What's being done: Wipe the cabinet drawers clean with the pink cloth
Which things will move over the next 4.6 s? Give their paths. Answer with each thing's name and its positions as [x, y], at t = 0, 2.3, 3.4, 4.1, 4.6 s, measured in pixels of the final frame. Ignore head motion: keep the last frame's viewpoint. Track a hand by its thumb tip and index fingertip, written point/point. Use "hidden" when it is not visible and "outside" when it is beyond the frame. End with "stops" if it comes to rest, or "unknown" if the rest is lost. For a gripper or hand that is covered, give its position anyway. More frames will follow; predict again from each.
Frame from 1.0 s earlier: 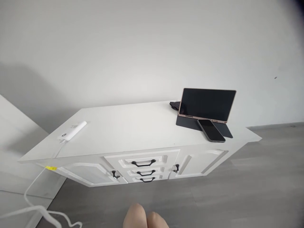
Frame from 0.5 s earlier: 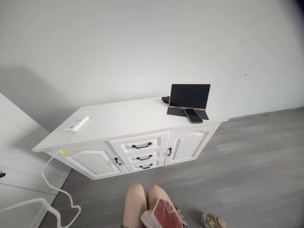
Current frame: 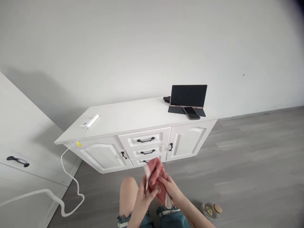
pink patterned cloth: [156, 178] [154, 191] [170, 193] [175, 178] [151, 148]
white drawer with black handle: [145, 139] [145, 139] [145, 140] [148, 158] [150, 171]
right hand: [158, 176]/[155, 175] [161, 189]/[154, 166] [174, 182]/[166, 179] [170, 163]/[164, 162] [146, 140]/[146, 144]

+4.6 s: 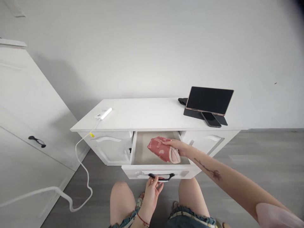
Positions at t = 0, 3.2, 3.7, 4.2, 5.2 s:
pink patterned cloth: [163, 150] [163, 138] [168, 159] [169, 155] [158, 155]
white drawer with black handle: [161, 174] [162, 172] [162, 172] [161, 174] [161, 165]
left hand: [157, 175]/[156, 178] [155, 177]/[156, 180] [156, 177]/[155, 181] [157, 175]/[154, 181] [156, 168]/[155, 171]
right hand: [161, 142]/[160, 145] [163, 138]/[162, 137] [176, 162]/[166, 159] [176, 155]/[165, 151] [165, 167]/[157, 155]

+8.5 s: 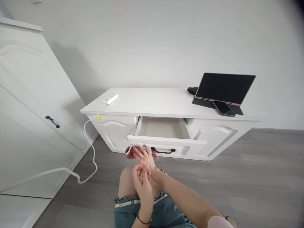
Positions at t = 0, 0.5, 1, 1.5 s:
pink patterned cloth: hidden [159, 146] [195, 148] [210, 168]
white drawer with black handle: [164, 148] [166, 146] [165, 147] [164, 138]
left hand: [146, 166]/[143, 166] [158, 156]/[156, 154] [160, 148]/[159, 150] [160, 139]/[159, 141]

